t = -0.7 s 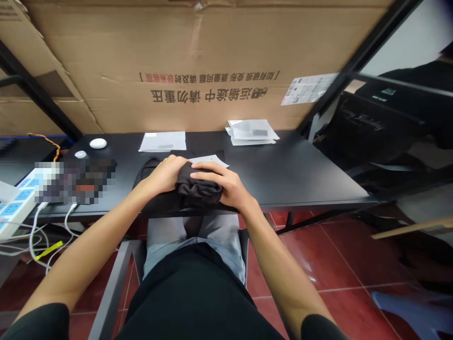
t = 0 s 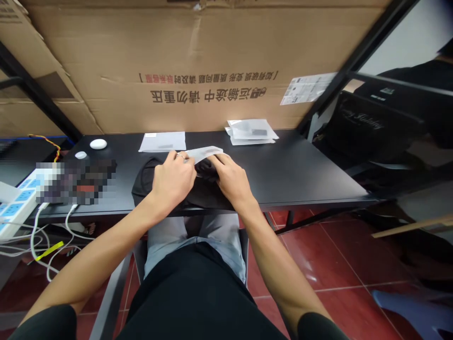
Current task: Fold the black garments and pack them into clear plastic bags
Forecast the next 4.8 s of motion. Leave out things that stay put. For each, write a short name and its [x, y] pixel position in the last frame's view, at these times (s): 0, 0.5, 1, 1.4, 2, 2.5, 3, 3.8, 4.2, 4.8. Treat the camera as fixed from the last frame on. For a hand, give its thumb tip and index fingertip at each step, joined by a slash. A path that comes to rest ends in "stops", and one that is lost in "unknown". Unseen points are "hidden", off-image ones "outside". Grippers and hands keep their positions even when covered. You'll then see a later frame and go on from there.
frosted plastic bag: [202, 154] [206, 161] [204, 164] [199, 164] [192, 169] [223, 131] [249, 120] [253, 124] stops
black garment: [197, 194] [197, 194] [197, 194] [197, 194] [197, 194] [197, 194] [197, 194] [187, 178] [190, 183] [189, 191]
left hand: [192, 167]/[194, 165] [195, 171]/[197, 166] [187, 177]/[180, 188] [187, 176]/[178, 184] [180, 178]/[170, 186] [180, 178]/[182, 169] [182, 183]/[184, 170] [170, 149]/[174, 147] [172, 173]/[176, 170] [151, 216]/[176, 188]
right hand: [219, 171]/[203, 155] [210, 173]/[201, 166] [193, 183]/[188, 181] [198, 178]/[192, 180] [211, 180]/[198, 163] [243, 139]/[231, 116] [250, 132]/[243, 124] [216, 147]/[212, 146] [221, 173]/[212, 165] [229, 210]/[214, 189]

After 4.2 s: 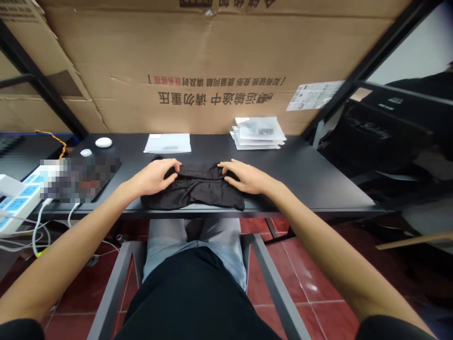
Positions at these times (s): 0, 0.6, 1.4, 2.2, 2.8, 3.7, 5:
black garment: [194, 186] [193, 194] [186, 180] [189, 180] [195, 178] [198, 180] [215, 169]
left hand: [176, 175]/[180, 172] [153, 217]/[180, 190] [148, 178]/[135, 182] [177, 173]/[180, 160] [176, 180]/[165, 188] [193, 182]/[182, 172] [158, 151]/[161, 144]
right hand: [226, 177]/[217, 168] [232, 215]/[217, 192] [221, 169]/[221, 162] [187, 182]/[182, 176] [200, 188]/[190, 185] [209, 193]/[198, 177] [221, 176]/[217, 164]

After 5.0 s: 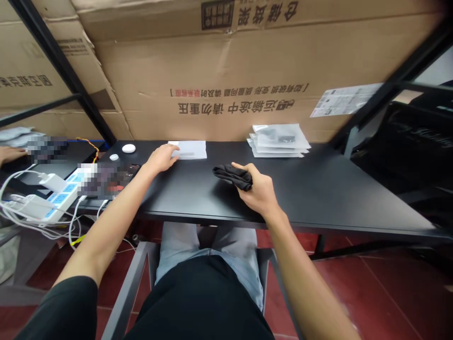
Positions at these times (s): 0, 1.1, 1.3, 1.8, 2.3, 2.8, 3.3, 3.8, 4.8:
black garment: [232, 176] [218, 194] [220, 190] [225, 193] [213, 188] hidden hidden hidden hidden
frosted plastic bag: [188, 149] [225, 176] [221, 173] [222, 175] [222, 175] [218, 177] [209, 178] [215, 177] [212, 178]
left hand: [176, 157]/[179, 151] [200, 178]/[207, 177] [200, 178]/[207, 177] [211, 186]/[217, 191] [200, 183]/[192, 186] [197, 190]/[190, 196] [192, 185]/[186, 192] [206, 188]/[208, 184] [210, 190]/[210, 197]
right hand: [238, 183]/[234, 171] [224, 200]/[211, 191] [234, 196]/[211, 183] [230, 189]/[225, 178] [218, 190]/[216, 197] [201, 192]/[199, 195] [223, 187]/[218, 190] [221, 191]/[220, 192] [226, 187]/[226, 191]

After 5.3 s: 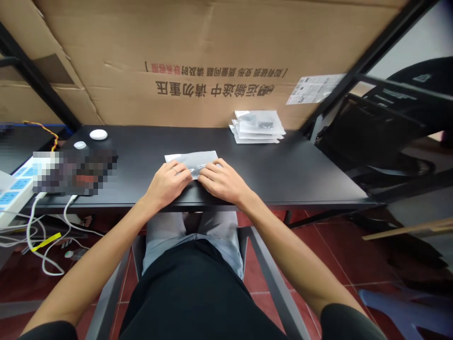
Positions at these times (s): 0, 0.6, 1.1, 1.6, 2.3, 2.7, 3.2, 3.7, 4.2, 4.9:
frosted plastic bag: [193, 162] [201, 165] [256, 116] [262, 114] stops
left hand: [191, 175]/[189, 179] [200, 173]/[198, 172] [180, 172]/[175, 160] stops
right hand: [201, 176]/[203, 181] [215, 170]/[199, 159] [257, 124]/[253, 118] [230, 160]/[226, 148] [219, 171]/[217, 161] stops

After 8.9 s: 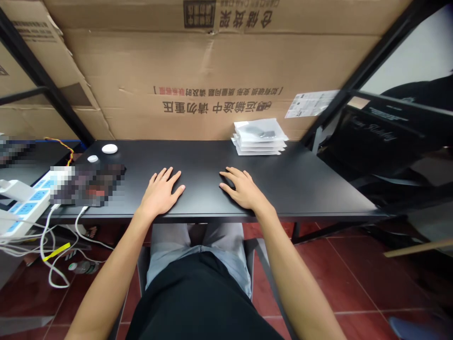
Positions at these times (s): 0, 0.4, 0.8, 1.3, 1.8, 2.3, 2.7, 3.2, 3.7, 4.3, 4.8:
frosted plastic bag: [260, 130] [260, 130] [256, 131] [240, 136] [196, 172] [191, 174] [191, 173] [204, 174] [208, 173] [208, 170] [202, 169]
left hand: [182, 185]/[180, 171] [183, 184]/[180, 171] [183, 184]/[180, 171] [183, 184]/[179, 166] [191, 184]/[200, 182] [210, 191]/[214, 184] [212, 185]/[211, 186] [178, 182]/[179, 184] [193, 181]/[194, 182] [199, 171]/[191, 169] [190, 173]/[190, 168]
right hand: [221, 183]/[219, 174] [255, 158]/[252, 141] [268, 141]/[264, 131] [257, 142]/[253, 134] [219, 185]/[206, 179] [221, 186]/[217, 187] [221, 187]/[220, 193] [232, 183]/[232, 188] [235, 182]/[234, 185] [201, 180]/[200, 168] [207, 179]/[193, 177]

